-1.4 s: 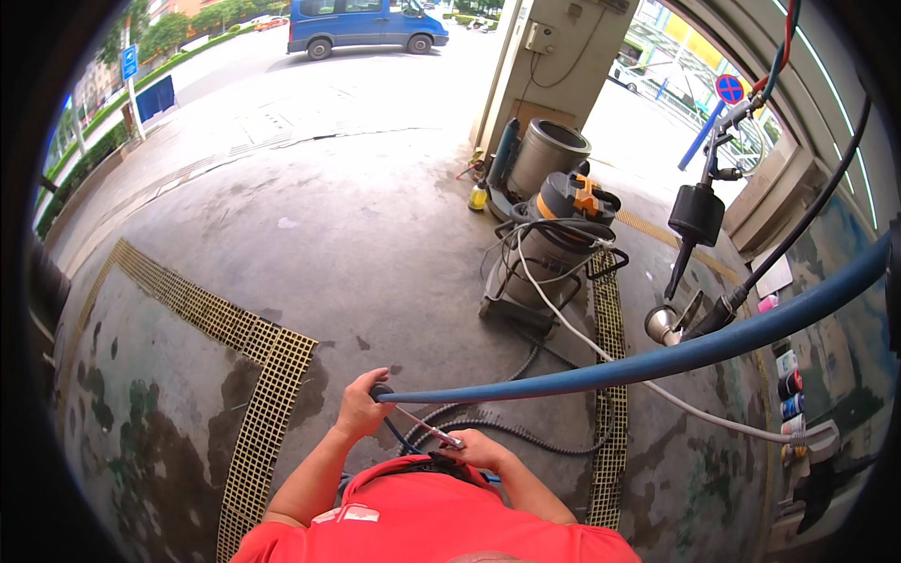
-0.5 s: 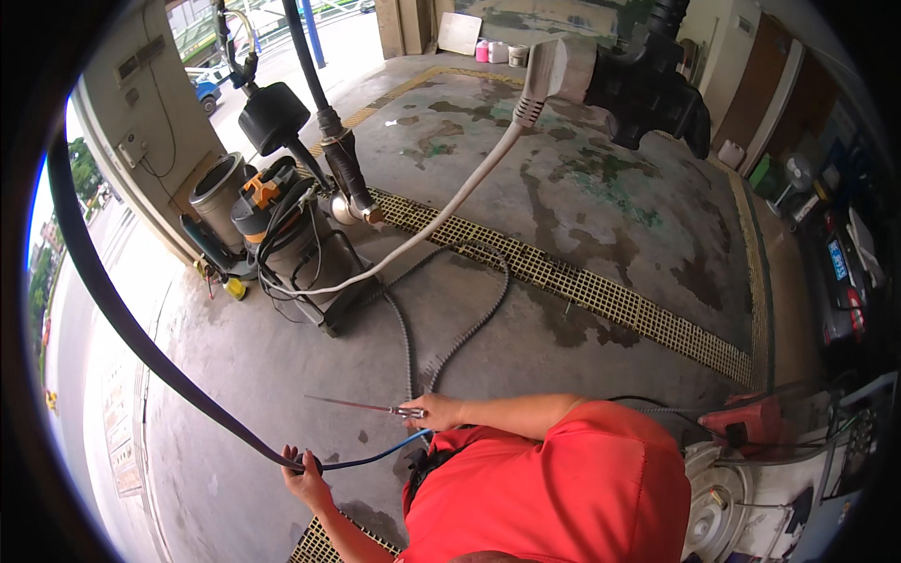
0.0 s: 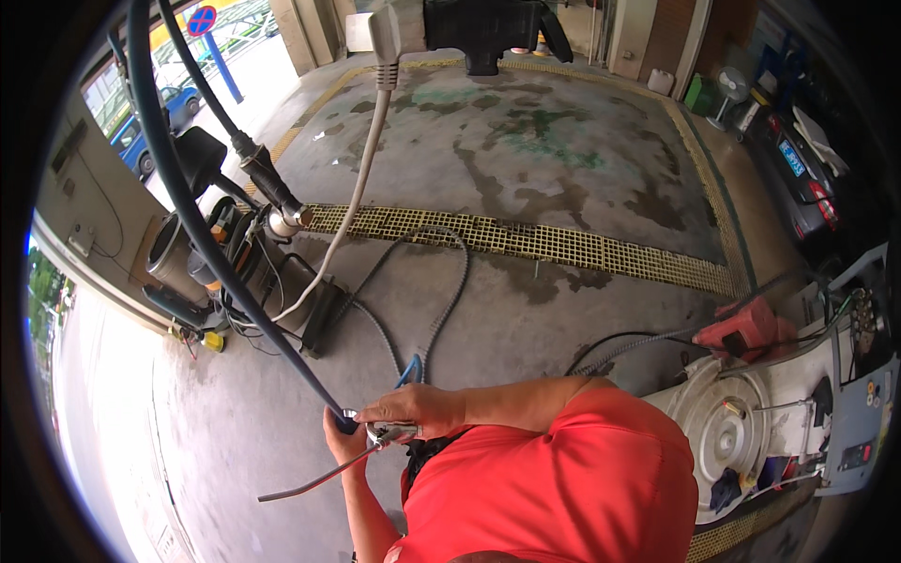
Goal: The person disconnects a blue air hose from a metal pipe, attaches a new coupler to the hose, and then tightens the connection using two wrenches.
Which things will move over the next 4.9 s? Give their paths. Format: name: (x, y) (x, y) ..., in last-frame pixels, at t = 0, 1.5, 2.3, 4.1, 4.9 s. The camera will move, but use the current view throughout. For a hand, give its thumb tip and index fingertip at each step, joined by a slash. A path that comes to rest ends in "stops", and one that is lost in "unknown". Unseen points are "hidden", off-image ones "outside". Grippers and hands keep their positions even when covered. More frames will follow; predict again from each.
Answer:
left hand: (363, 421)/(330, 405) (539, 556)/(550, 555) outside unknown
right hand: (394, 438)/(359, 413) (310, 375)/(321, 366) outside unknown

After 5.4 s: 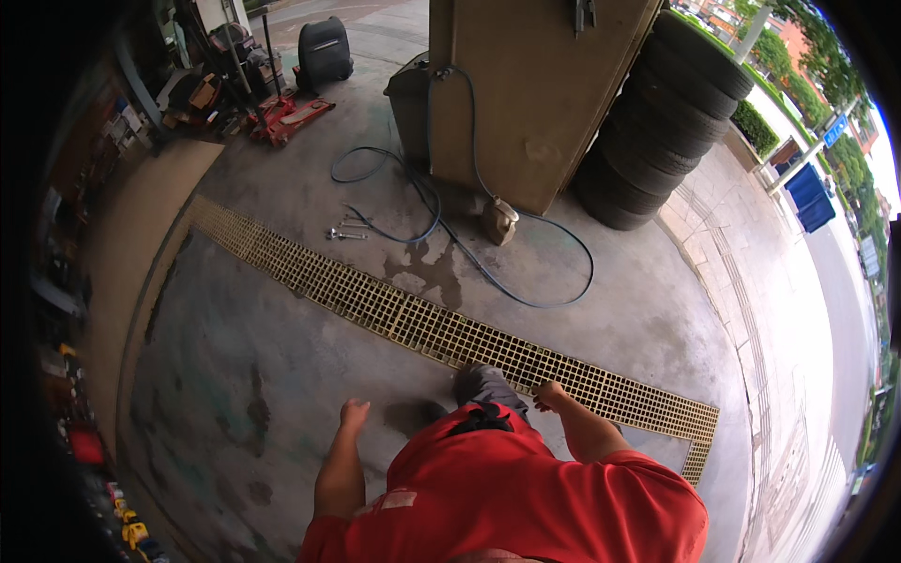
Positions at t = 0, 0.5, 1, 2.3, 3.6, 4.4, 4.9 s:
left hand: (367, 403)/(358, 400) (356, 353)/(353, 351) (323, 264)/(323, 268) (383, 114)/(378, 117) (439, 79)/(444, 84) (438, 86)/(438, 93) (431, 80)/(436, 87)
right hand: (527, 385)/(529, 395) (466, 219)/(464, 226) (444, 107)/(440, 112) (442, 79)/(442, 83) (438, 78)/(441, 84) (446, 79)/(445, 84) (434, 79)/(450, 87)

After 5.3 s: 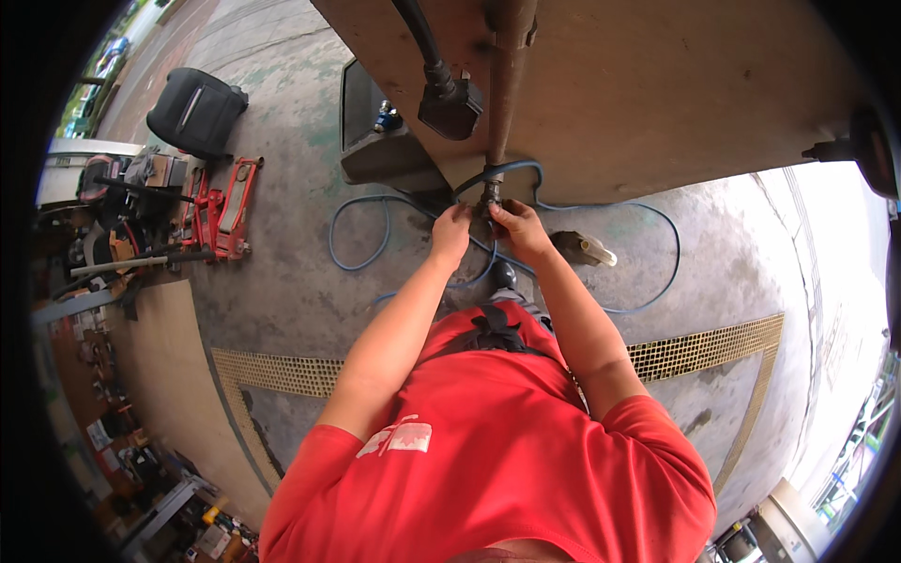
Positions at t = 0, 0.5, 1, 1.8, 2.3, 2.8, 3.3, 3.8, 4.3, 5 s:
left hand: (467, 209)/(466, 204) (473, 203)/(473, 201) (462, 195)/(473, 198) (463, 195)/(472, 195) (452, 201)/(459, 201) (472, 204)/(475, 196) (456, 192)/(466, 193) (471, 187)/(479, 199) (492, 186)/(489, 203) (506, 201)/(486, 195)
right hand: (492, 206)/(489, 205) (501, 201)/(484, 204) (487, 203)/(485, 198) (469, 205)/(499, 204) (465, 218)/(500, 205) (503, 205)/(493, 200) (465, 215)/(496, 204) (484, 207)/(501, 204) (498, 215)/(487, 219) (489, 231)/(498, 214)

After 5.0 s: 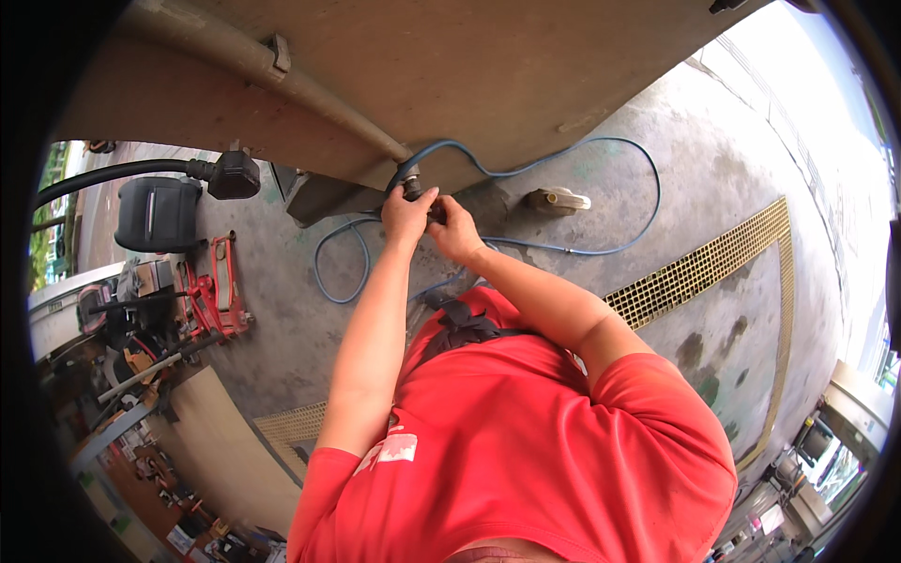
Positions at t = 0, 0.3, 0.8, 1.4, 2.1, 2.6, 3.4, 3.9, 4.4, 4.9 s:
dark metal two-way coupler: (417, 196) (420, 201) (416, 199) (413, 201) (409, 197) (406, 198) (292, 229) (272, 143) (220, 188) (188, 222)
left hand: (433, 190)/(416, 191) (414, 190)/(420, 187) (411, 189)/(419, 182) (418, 192)/(421, 186) (420, 185)/(424, 187) (427, 188)/(430, 185) (322, 215)/(321, 213) (297, 140)/(286, 133) (251, 123)/(248, 113) (205, 221)/(200, 212)
right hand: (427, 225)/(432, 205) (443, 214)/(443, 211) (432, 211)/(425, 205) (429, 222)/(432, 196) (427, 203)/(425, 200) (424, 206)/(426, 206) (454, 268)/(458, 263) (536, 303)/(533, 309) (495, 417)/(504, 425) (382, 368)/(387, 371)

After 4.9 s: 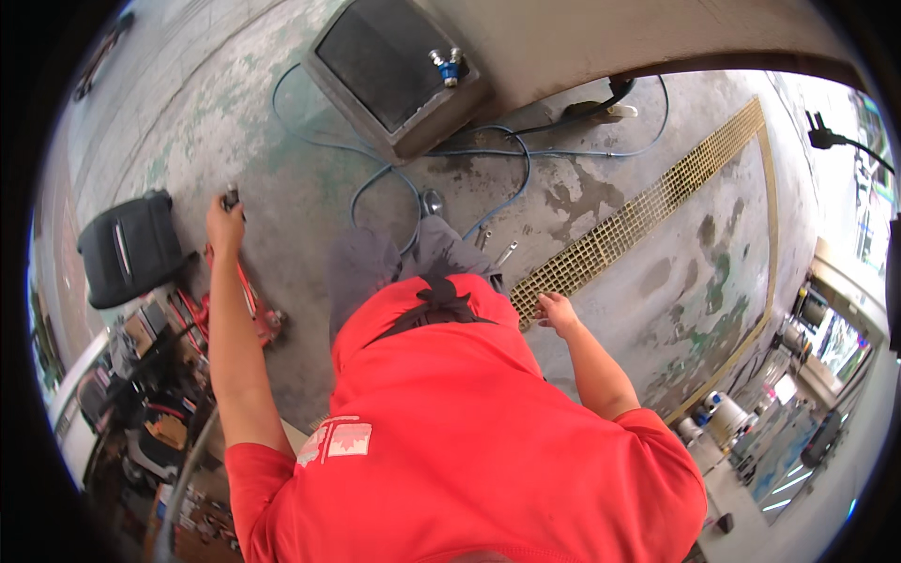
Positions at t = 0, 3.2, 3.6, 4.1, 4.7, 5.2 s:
dark metal two-way coupler: (231, 197) (418, 25) stops
blue and silver two-way coupler: (448, 66) (449, 146) (463, 146) (467, 147) (461, 147) (464, 161)
small thin metal tool: hidden (487, 166) (509, 166) (518, 164) (515, 169) (509, 179)
left hand: (244, 194)/(231, 186) (456, 170)/(474, 178) (484, 169)/(493, 170) (492, 174)/(486, 171) (482, 159)/(493, 159) (490, 180)/(492, 167)
right hand: (538, 298)/(536, 300) (483, 176)/(487, 162) (513, 178)/(508, 167) (522, 178)/(512, 175) (517, 182)/(511, 178) (514, 189)/(517, 183)

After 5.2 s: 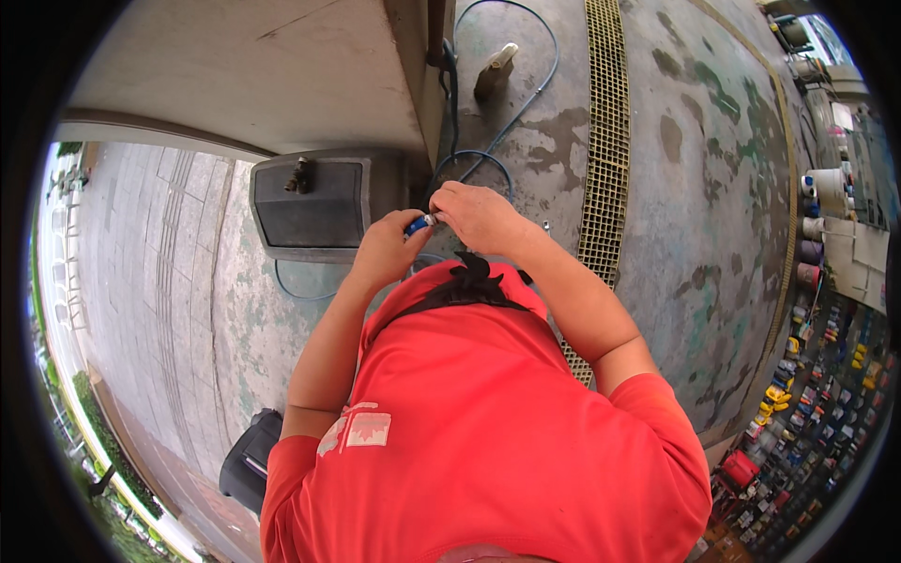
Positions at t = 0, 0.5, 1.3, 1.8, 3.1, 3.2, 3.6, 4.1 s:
blue and silver two-way coupler: (418, 224) (426, 238) (389, 203) (404, 215) (516, 109) (512, 113) (511, 110) (510, 102)
thin blue air hose: (535, 15) (535, 15) (535, 15) (535, 15) (535, 15) (599, 2) stops
small thin metal tool: (434, 217) (456, 213) hidden hidden hidden hidden hidden hidden
left hand: (426, 229)/(422, 217) (421, 238)/(432, 230) (370, 190)/(396, 189) (383, 201)/(404, 206) (439, 86)/(436, 81) (441, 80)/(437, 75) (430, 66)/(410, 60) (436, 47)/(424, 57)
right hand: (443, 219)/(442, 213) (459, 218)/(458, 213) (535, 213)/(545, 193) (412, 238)/(415, 210) (523, 118)/(522, 112) (520, 121)/(519, 115) (521, 118)/(518, 114) (517, 109)/(517, 107)

